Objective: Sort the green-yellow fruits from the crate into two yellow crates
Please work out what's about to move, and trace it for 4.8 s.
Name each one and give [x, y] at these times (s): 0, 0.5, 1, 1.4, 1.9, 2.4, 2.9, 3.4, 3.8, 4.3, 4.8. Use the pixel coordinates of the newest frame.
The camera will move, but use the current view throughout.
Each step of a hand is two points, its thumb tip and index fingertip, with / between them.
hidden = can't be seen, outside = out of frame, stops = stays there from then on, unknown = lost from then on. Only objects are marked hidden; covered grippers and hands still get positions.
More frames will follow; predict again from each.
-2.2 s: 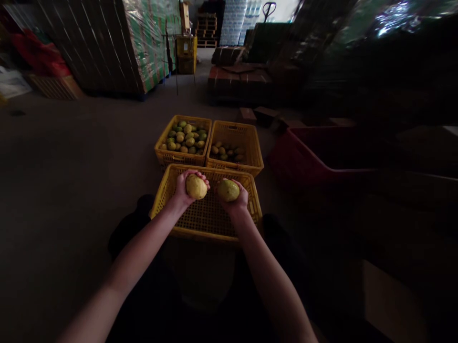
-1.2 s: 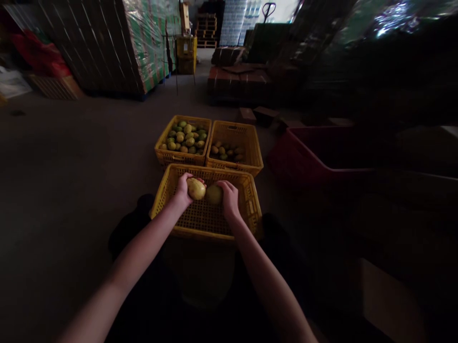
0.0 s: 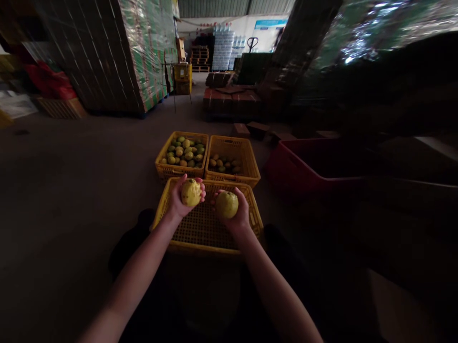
small yellow fruit: [190, 192] [195, 198] [198, 193] [197, 190] [197, 188] [194, 186] [198, 213] [201, 212] [202, 210] [201, 209] [201, 199]
larger green-yellow fruit: [227, 205] [230, 208] [230, 206] [231, 203] [234, 193] [256, 195] [224, 217] [224, 215] [225, 210] [225, 210] [226, 207]
left hand: [187, 174]/[199, 181] [197, 182]/[205, 190] [198, 178]/[201, 181] [192, 176]/[202, 181] [191, 180]/[202, 179] [189, 178]/[203, 180] [196, 221]/[208, 214] [204, 220]/[215, 223] [201, 217]/[210, 217] [202, 214]/[195, 198] [197, 195]/[196, 193]
right hand: [233, 188]/[221, 190] [231, 193]/[224, 196] [232, 191]/[225, 193] [234, 191]/[226, 189] [242, 189]/[229, 184] [269, 191]/[245, 184] [226, 227]/[214, 211] [226, 220]/[211, 213] [228, 219]/[213, 210] [222, 221]/[228, 199] [232, 207]/[230, 199]

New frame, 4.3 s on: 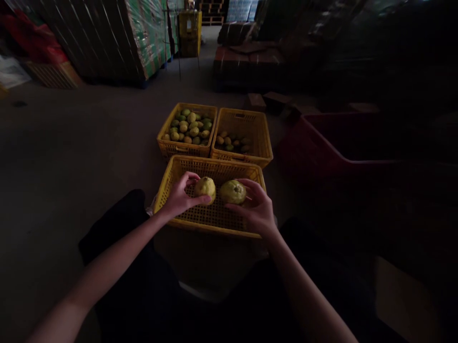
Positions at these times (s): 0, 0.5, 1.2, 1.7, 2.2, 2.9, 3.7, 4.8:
small yellow fruit: [205, 191] [206, 180] [202, 177] [192, 179] [193, 169] [199, 180] [211, 167] [202, 172]
larger green-yellow fruit: [233, 192] [234, 189] [232, 180] [228, 188] [229, 177] [210, 170] hidden [183, 163]
left hand: [206, 196]/[199, 179] [201, 176]/[200, 173] [193, 174]/[197, 171] [190, 173]/[196, 172] [185, 162]/[200, 163] [194, 165]/[200, 164] unknown
right hand: [228, 204]/[237, 181] [241, 191]/[239, 181] [243, 183]/[238, 176] [238, 189]/[228, 183] [236, 166]/[229, 168] [214, 171]/[214, 161] [201, 174]/[218, 158] [195, 179]/[205, 160]

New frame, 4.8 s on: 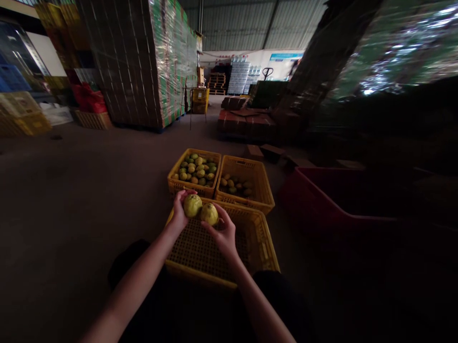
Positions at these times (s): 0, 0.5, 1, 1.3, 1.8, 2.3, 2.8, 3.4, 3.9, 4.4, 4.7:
small yellow fruit: [209, 215] [215, 211] [213, 211] [211, 211] [212, 209] [207, 210] [205, 211] [203, 211] [204, 213] [197, 204] [196, 204]
larger green-yellow fruit: [192, 205] [200, 201] [197, 204] [193, 213] [195, 215] [198, 219] [199, 222] [224, 210] [223, 210] [221, 207] [222, 206]
left hand: [184, 191]/[191, 191] [193, 196]/[198, 194] [190, 194]/[198, 193] [188, 192]/[197, 192] [193, 202]/[200, 199] unknown
right hand: [202, 222]/[212, 204] [219, 207]/[219, 208] [215, 208]/[217, 207] [214, 213]/[213, 202] [213, 210]/[214, 203] [193, 229]/[201, 205] [189, 233]/[200, 207] [214, 215]/[227, 201] [214, 214]/[224, 204] [218, 213]/[226, 206] [222, 210]/[225, 204]

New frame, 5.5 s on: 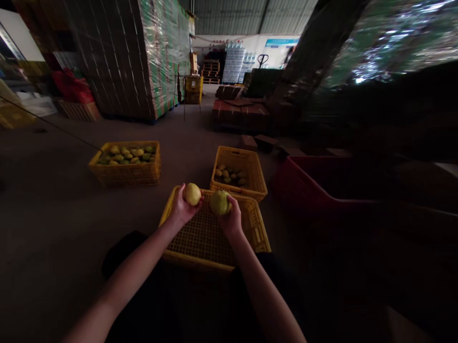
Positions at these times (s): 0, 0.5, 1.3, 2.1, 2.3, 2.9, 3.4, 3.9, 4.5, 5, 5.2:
larger green-yellow fruit: [220, 203] [224, 204] [218, 202] [219, 202] [218, 201] [215, 202] [211, 206] [214, 202] [220, 198] [214, 197] [212, 196]
left hand: [185, 185]/[196, 187] [186, 185]/[196, 189] [183, 191]/[194, 189] [181, 190]/[191, 191] [182, 190]/[191, 192] [189, 191]/[201, 198] [185, 193]/[200, 206] [198, 195]/[195, 186] [194, 199]/[195, 190] [187, 191]/[188, 188] [190, 191]/[190, 190]
right hand: [226, 195]/[222, 194] [231, 194]/[227, 195] [223, 193]/[220, 195] [225, 191]/[219, 195] [223, 194]/[220, 195] [220, 192]/[208, 200] [214, 195]/[206, 201] [210, 203]/[215, 195] [224, 202]/[222, 193] [221, 199]/[220, 194] [221, 197]/[217, 195]

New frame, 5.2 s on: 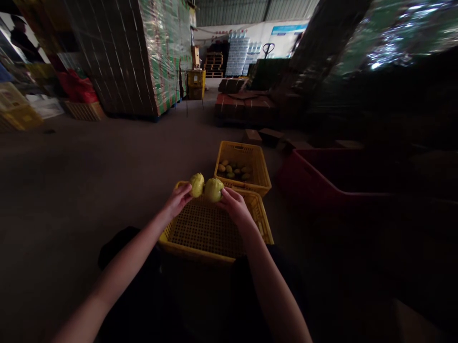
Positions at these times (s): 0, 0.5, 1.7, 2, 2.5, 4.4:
small yellow fruit: [196, 185] [197, 185] [198, 195] [195, 194] [198, 194] [216, 193]
larger green-yellow fruit: [213, 190] [215, 191] [212, 197] [215, 199] [219, 193] [196, 182]
left hand: [192, 185]/[192, 184] [190, 184]/[196, 185] [198, 187]/[201, 188] [194, 185]/[198, 186] [196, 182]/[202, 185] [186, 172]/[195, 171]
right hand: [222, 190]/[218, 188] [220, 192]/[218, 187] [214, 190]/[209, 191] [220, 188]/[214, 192] [224, 186]/[221, 185] [210, 199]/[217, 182]

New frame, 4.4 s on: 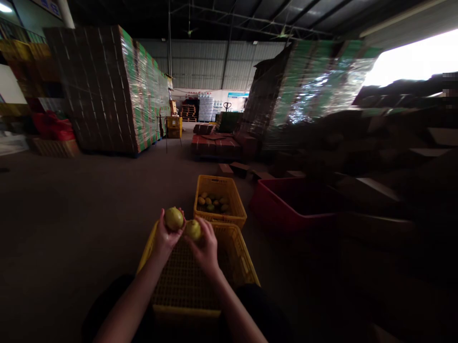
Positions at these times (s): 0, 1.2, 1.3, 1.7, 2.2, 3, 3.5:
small yellow fruit: [193, 230] [204, 241] [205, 241] [210, 237] [209, 239] [209, 252] [211, 243]
larger green-yellow fruit: [174, 219] [187, 239] [188, 240] [194, 234] [192, 236] [195, 251] [200, 246]
left hand: [164, 209]/[173, 207] [186, 223]/[194, 224] [186, 224]/[196, 225] [191, 222]/[198, 220] [192, 223]/[199, 224] [198, 239]/[203, 244] [202, 235]/[204, 236]
right hand: [188, 237]/[193, 219] [206, 230]/[204, 235] [208, 229]/[205, 233] [208, 226]/[206, 228] [209, 228]/[207, 232] [206, 244]/[206, 251] [210, 233]/[207, 236]

